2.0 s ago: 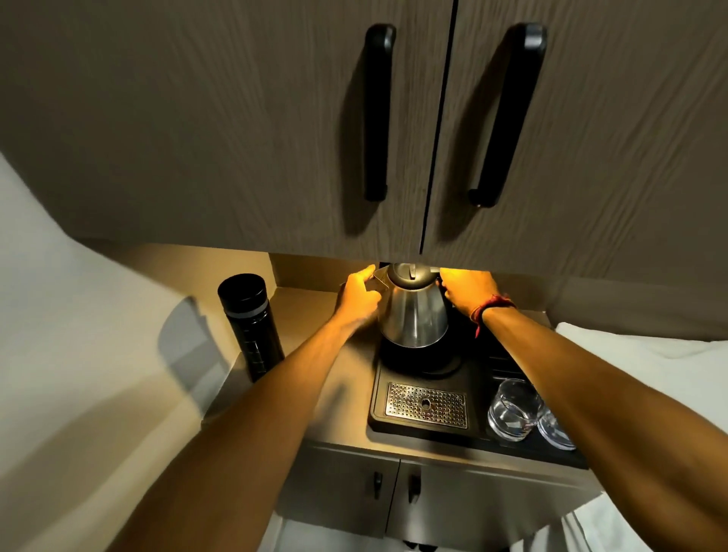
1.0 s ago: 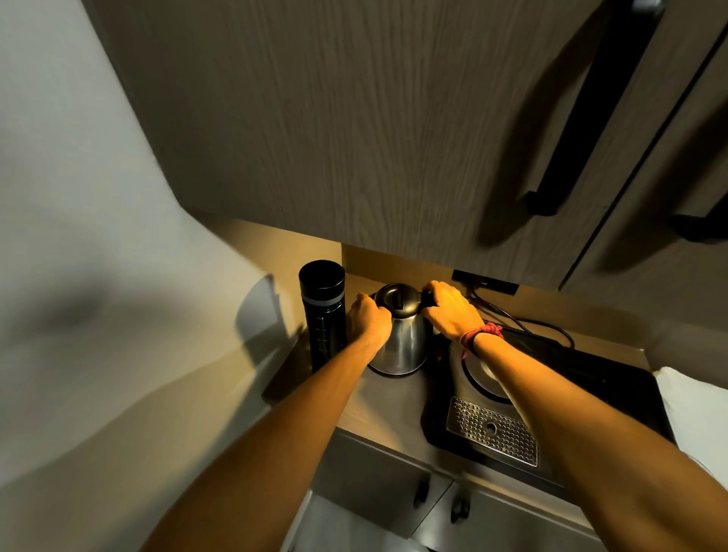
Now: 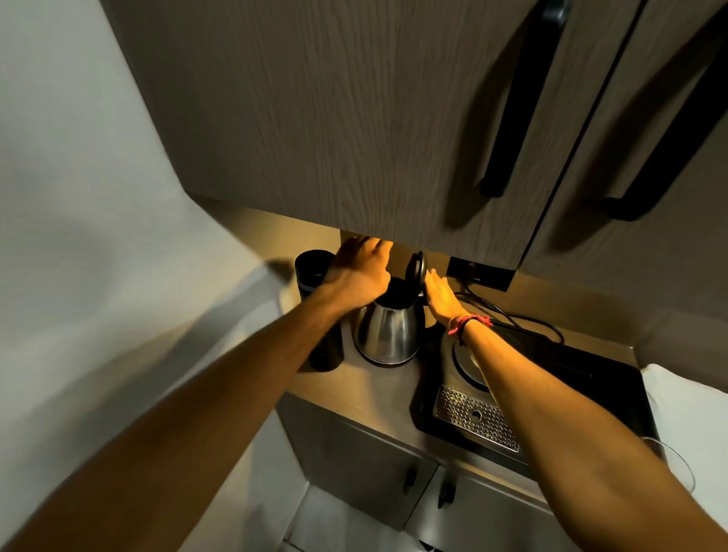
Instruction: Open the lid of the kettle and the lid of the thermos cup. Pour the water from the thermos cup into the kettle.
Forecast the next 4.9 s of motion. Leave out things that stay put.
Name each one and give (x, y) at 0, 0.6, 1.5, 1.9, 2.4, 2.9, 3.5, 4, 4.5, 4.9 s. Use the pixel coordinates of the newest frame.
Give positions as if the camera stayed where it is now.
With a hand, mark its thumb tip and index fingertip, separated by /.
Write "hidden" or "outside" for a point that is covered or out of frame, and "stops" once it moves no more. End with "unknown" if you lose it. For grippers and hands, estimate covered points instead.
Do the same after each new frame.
black thermos cup: (324, 331) (324, 331) (324, 331) (324, 331) (323, 323) (314, 315) (316, 308) (310, 305) (318, 303) (340, 320)
round black thermos lid: (314, 269) (318, 270) (378, 388) (371, 391) stops
left hand: (377, 271)/(376, 241) (343, 282)/(315, 249) (397, 391)/(378, 355) (343, 289)/(303, 256) (347, 310)/(314, 287) (362, 317)/(339, 280) (362, 314)/(352, 278) (357, 311)/(348, 274) (370, 311)/(349, 269) (378, 307)/(350, 275)
right hand: (427, 286)/(432, 277) (430, 296)/(431, 270) (428, 304)/(425, 273) (429, 300)/(428, 272) (428, 301)/(427, 279) (428, 294)/(431, 278) (428, 286)/(432, 276) (427, 285)/(432, 275) (429, 286)/(429, 280) (428, 294)/(426, 277)

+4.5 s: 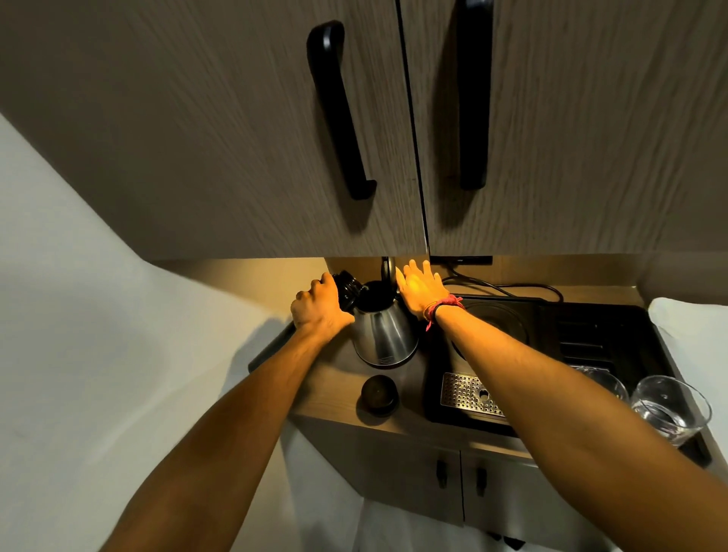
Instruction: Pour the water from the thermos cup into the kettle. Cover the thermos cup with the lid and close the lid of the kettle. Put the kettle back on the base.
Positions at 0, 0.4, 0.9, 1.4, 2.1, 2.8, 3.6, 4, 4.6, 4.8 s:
stainless steel electric kettle: (383, 327) (383, 327) (375, 326) (367, 331) (338, 342) (338, 342) (366, 332) (372, 328) (428, 299) (468, 308)
black thermos cup: (305, 324) (330, 335) stops
round black thermos lid: (379, 395) (379, 395) (379, 395) (379, 395) (355, 345) (306, 290) stops
left hand: (353, 319)/(325, 285) (360, 314)/(328, 290) (343, 327)/(311, 304) (345, 326)/(310, 302) (333, 391)/(305, 357) (327, 347)/(287, 318) (395, 322)/(367, 272) (387, 333)/(367, 282) (448, 299)/(427, 264) (491, 315)/(467, 262)
right hand: (403, 281)/(406, 275) (405, 288)/(402, 273) (367, 293)/(382, 279) (359, 309)/(354, 285) (340, 362)/(337, 320) (293, 316)/(287, 278) (399, 306)/(401, 290) (408, 300)/(408, 289) (491, 268)/(491, 259) (522, 277)/(520, 265)

